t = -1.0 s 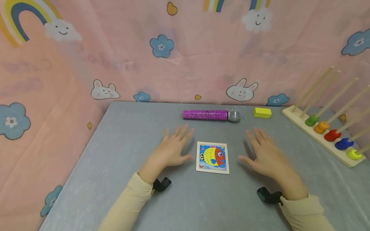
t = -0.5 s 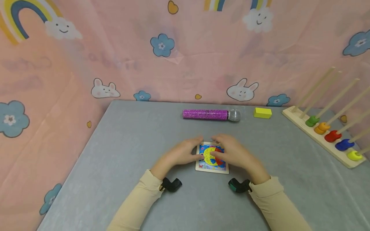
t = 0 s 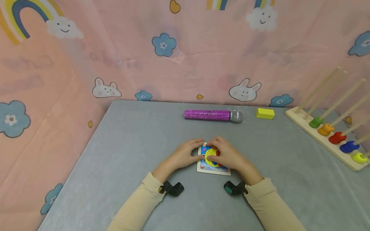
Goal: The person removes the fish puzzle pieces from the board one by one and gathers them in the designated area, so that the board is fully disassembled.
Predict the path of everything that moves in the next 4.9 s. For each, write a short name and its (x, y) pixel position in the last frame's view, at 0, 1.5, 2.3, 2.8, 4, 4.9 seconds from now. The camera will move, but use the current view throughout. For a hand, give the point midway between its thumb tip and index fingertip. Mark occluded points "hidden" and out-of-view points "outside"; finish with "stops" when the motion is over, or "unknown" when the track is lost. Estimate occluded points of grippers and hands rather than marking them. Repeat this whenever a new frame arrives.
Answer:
blue corner puzzle piece with pink and yellow marks: (205, 150) (206, 148) (208, 147) (228, 143) (248, 142) (248, 141)
right hand: (211, 151) (211, 149) (213, 146) (233, 141) (255, 139) (244, 137)

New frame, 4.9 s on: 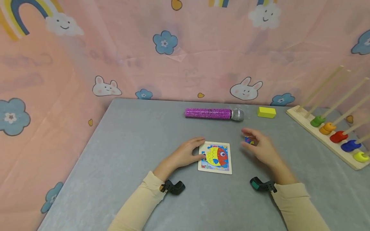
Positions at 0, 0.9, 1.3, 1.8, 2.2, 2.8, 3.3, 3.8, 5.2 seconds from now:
blue, yellow and red edge puzzle piece: (214, 149) (214, 149) (214, 149) (214, 149) (215, 149) (215, 149) (215, 149) (217, 147) (267, 140)
right hand: (246, 136) (219, 146) (219, 149) (218, 150) (218, 149) (220, 148) (219, 147) (222, 145) (272, 139)

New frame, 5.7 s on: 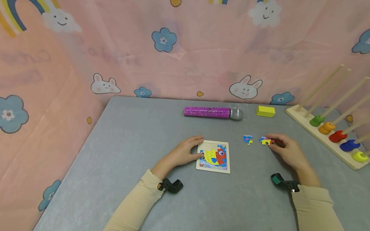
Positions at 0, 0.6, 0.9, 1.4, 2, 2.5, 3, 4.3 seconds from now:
right hand: (272, 139) (272, 140) (271, 139) (269, 137) (252, 138) (233, 145) (225, 148) (225, 151)

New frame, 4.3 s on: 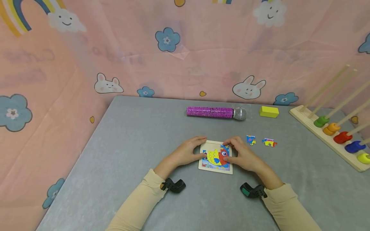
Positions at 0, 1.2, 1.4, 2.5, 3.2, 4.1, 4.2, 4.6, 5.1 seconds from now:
blue and red fish-eye puzzle piece: (225, 151) (226, 150) (226, 150) (259, 143) (286, 143) stops
right hand: (227, 151) (230, 148) (230, 148) (263, 141) (289, 141) (292, 142) (292, 142) (286, 139) (266, 141)

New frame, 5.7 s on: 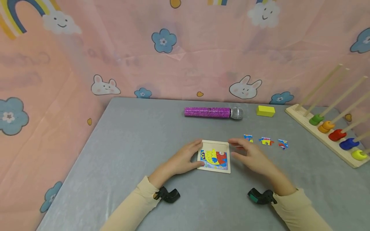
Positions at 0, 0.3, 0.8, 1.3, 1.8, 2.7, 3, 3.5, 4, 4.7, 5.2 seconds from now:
yellow and blue fish-tail puzzle piece: (205, 155) (205, 155) (205, 155) (205, 156) (205, 155) (207, 154) (208, 153) (223, 150) (248, 150) stops
right hand: (233, 147) (218, 150) (210, 152) (208, 155) (208, 154) (210, 153) (210, 152) (225, 149) (250, 148) (253, 150) (253, 151)

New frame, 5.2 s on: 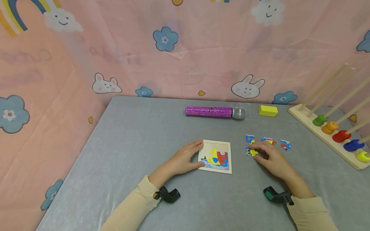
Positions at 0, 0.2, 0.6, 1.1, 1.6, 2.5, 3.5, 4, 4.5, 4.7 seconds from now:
right hand: (255, 151) (255, 151) (256, 149) (243, 150) (223, 152) (219, 154) (220, 154) (220, 153) (221, 151) (223, 150)

